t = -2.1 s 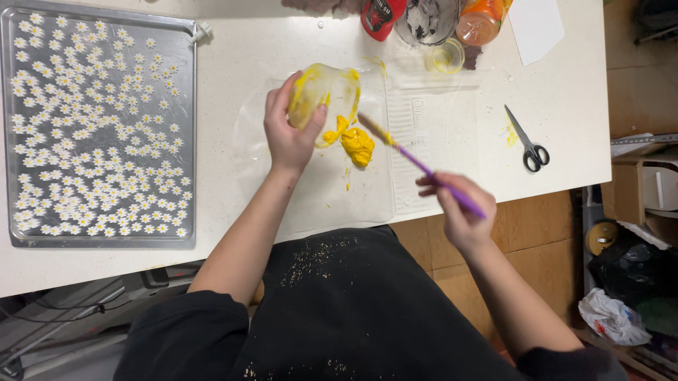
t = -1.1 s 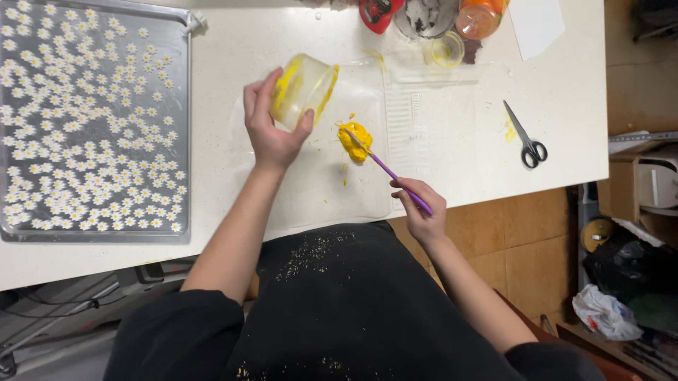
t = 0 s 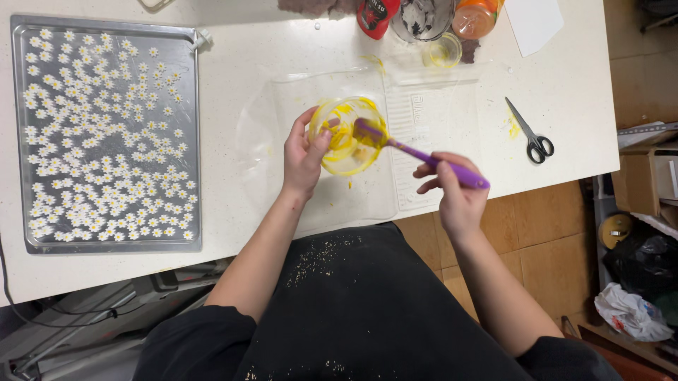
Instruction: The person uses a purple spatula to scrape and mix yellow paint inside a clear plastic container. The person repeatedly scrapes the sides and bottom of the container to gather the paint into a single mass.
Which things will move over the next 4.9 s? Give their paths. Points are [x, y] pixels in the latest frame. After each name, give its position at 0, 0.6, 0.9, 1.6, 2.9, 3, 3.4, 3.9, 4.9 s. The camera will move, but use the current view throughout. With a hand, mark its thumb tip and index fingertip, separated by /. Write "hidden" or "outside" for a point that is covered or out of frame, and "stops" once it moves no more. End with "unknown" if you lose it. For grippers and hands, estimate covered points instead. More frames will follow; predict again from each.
clear plastic container with yellow smears: [346, 134] [365, 144] [353, 137] [355, 139] [371, 153] [374, 156] [368, 163] [349, 141] [355, 148]
purple spatula: [417, 155] [420, 147] [421, 156] [412, 162] [419, 166] [413, 167] [410, 169] [447, 167] [451, 166]
left hand: [326, 134]/[321, 110] [346, 142]/[345, 119] [329, 138]/[323, 110] [333, 136]/[325, 110] [351, 163]/[342, 117] [355, 164]/[348, 121] [321, 160]/[348, 128] [333, 147]/[316, 109] [338, 128]/[337, 111]
right hand: [443, 164]/[435, 155] [447, 155]/[438, 147] [450, 165]/[442, 156] [436, 170]/[428, 162] [447, 169]/[437, 164] [437, 172]/[428, 166] [453, 173]/[442, 168] [485, 174]/[474, 167] [478, 186]/[471, 176]

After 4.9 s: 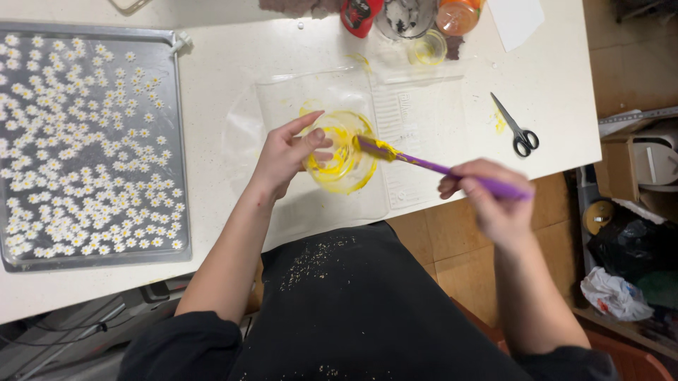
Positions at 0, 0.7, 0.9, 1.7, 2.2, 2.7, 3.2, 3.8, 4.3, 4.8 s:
clear plastic container with yellow smears: [340, 150] [318, 124] [318, 126] [334, 133] [331, 128] [317, 123] [331, 128] [335, 118] [328, 101] [377, 98]
purple spatula: [436, 167] [402, 207] [426, 197] [396, 192] [384, 173] [405, 164] [393, 170] [403, 172] [396, 201] [413, 140]
left hand: [322, 131]/[321, 113] [291, 103]/[295, 100] [294, 106]/[292, 100] [305, 109]/[314, 105] [295, 106]/[308, 101] [319, 119]/[306, 88] [339, 120]/[324, 100] [334, 113]/[318, 94] [317, 88]/[302, 69] [375, 147]/[383, 79]
right hand: [463, 186]/[456, 176] [424, 238]/[419, 227] [443, 224]/[439, 214] [417, 224]/[405, 215] [407, 208]/[398, 197] [432, 188]/[423, 177] [419, 188]/[410, 178] [431, 200]/[423, 185] [410, 228]/[408, 218] [429, 164]/[425, 152]

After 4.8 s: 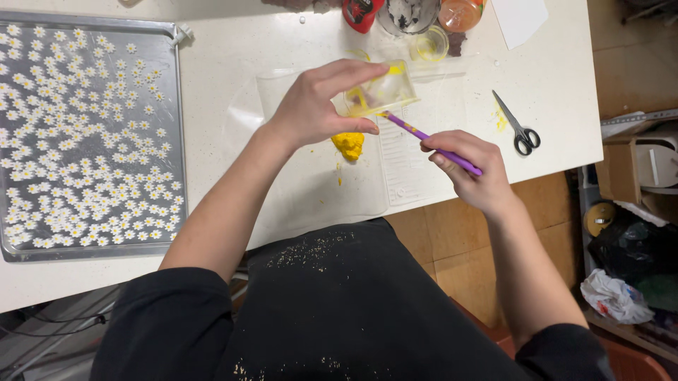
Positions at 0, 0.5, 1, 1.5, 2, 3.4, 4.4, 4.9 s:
clear plastic container with yellow smears: [379, 89] [362, 75] [328, 82] [338, 101] [348, 118] [355, 140] [343, 116] [336, 106]
purple spatula: [415, 132] [413, 144] [414, 158] [399, 155] [422, 143] [410, 161] [375, 136] [384, 168]
left hand: [377, 139]/[385, 70] [365, 124]/[360, 39] [337, 106]/[295, 54] [339, 116]/[308, 81] [345, 131]/[313, 95] [346, 118]/[338, 106] [319, 143]/[297, 112] [318, 115]/[296, 98]
right hand: [431, 156]/[427, 144] [427, 166]/[423, 154] [436, 176]/[428, 165] [419, 176]/[414, 163] [445, 160]/[437, 148] [428, 172]/[418, 163] [415, 162]/[403, 154] [399, 197]/[395, 184]

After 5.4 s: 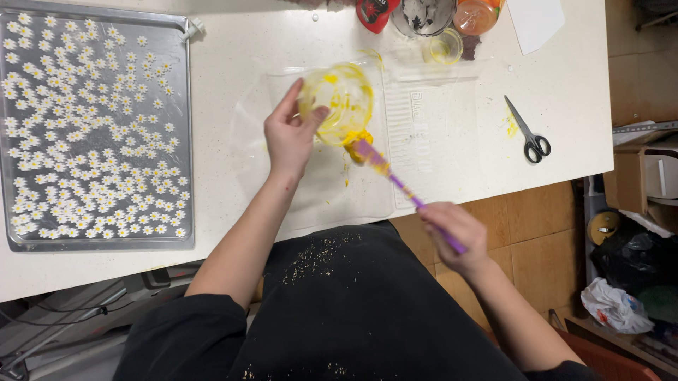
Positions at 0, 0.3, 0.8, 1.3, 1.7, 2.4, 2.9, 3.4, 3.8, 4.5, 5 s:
clear plastic container with yellow smears: [336, 104] [373, 100] [328, 100] [321, 109] [331, 119] [355, 136] [370, 147] [371, 182] [372, 203] [369, 235] [343, 135]
purple spatula: [409, 194] [420, 157] [406, 175] [396, 172] [409, 169] [423, 154] [449, 131] [452, 124] [440, 123] [409, 170] [450, 146]
left hand: [326, 106]/[303, 76] [372, 129]/[349, 77] [337, 124]/[295, 78] [329, 133]/[287, 93] [331, 133]/[296, 96] [351, 154]/[334, 117] [361, 160]/[357, 112] [373, 136]/[384, 147] [378, 118]/[399, 181] [405, 188]/[398, 206] [315, 153]/[308, 105]
right hand: [427, 219]/[423, 208] [446, 180]/[439, 167] [429, 200]/[423, 187] [409, 193]/[404, 184] [443, 186]/[432, 175] [452, 156]/[444, 154] [481, 122]/[474, 124] [482, 104]/[474, 108] [470, 101]/[462, 101] [444, 164]/[434, 163] [501, 138]/[491, 139]

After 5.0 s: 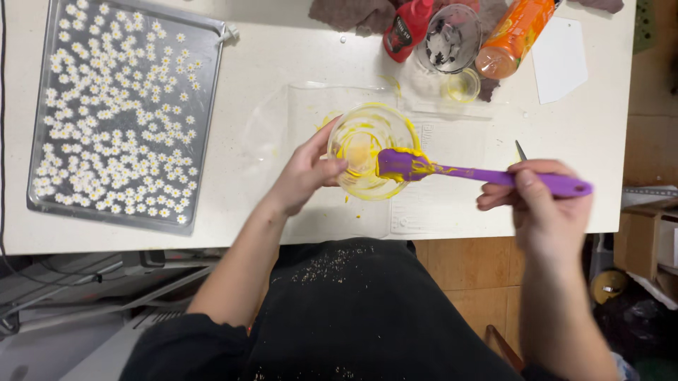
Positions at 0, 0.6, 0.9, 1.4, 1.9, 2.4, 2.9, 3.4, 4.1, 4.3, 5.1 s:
clear plastic container with yellow smears: [373, 150] [406, 168] [403, 164] [405, 166] [397, 163] [399, 182] [404, 170] [412, 170] [401, 138] [402, 144] [399, 139]
purple spatula: [474, 175] [487, 202] [476, 201] [450, 191] [451, 189] [453, 193] [493, 197] [473, 211] [416, 209] [429, 191] [515, 197]
left hand: [345, 162]/[344, 117] [388, 196]/[375, 135] [388, 191]/[369, 134] [395, 198]/[373, 139] [390, 209]/[366, 148] [379, 196]/[386, 138] [385, 163]/[395, 129] [391, 175]/[396, 125] [396, 188]/[359, 123] [390, 190]/[359, 123] [366, 113]/[386, 101]
right hand: [524, 174]/[514, 174] [532, 213]/[520, 213] [525, 219]/[515, 215] [490, 213]/[481, 207] [490, 211]/[480, 204] [475, 206]/[469, 199] [528, 205]/[519, 201] [502, 225]/[494, 221] [452, 230]/[439, 222] [472, 217]/[458, 211] [560, 240]/[550, 222]

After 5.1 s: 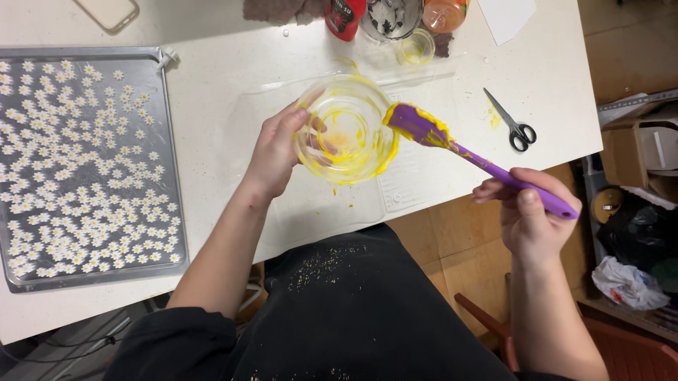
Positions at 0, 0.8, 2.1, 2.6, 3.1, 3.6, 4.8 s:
clear plastic container with yellow smears: [345, 129] [358, 124] [355, 130] [349, 132] [328, 119] [351, 126] [291, 141]
purple spatula: [474, 159] [447, 180] [410, 172] [410, 203] [432, 220] [415, 175] [378, 177]
left hand: [302, 112]/[323, 93] [313, 107]/[337, 98] [314, 124]/[327, 107] [314, 116]/[324, 103] [295, 109]/[300, 86] [337, 136]/[329, 92] [281, 152]/[263, 123]
right hand: [525, 192]/[513, 175] [501, 213]/[482, 203] [427, 212]/[428, 198] [429, 241]/[419, 224] [455, 254]/[452, 238] [450, 202]/[441, 188] [393, 199]/[389, 190]

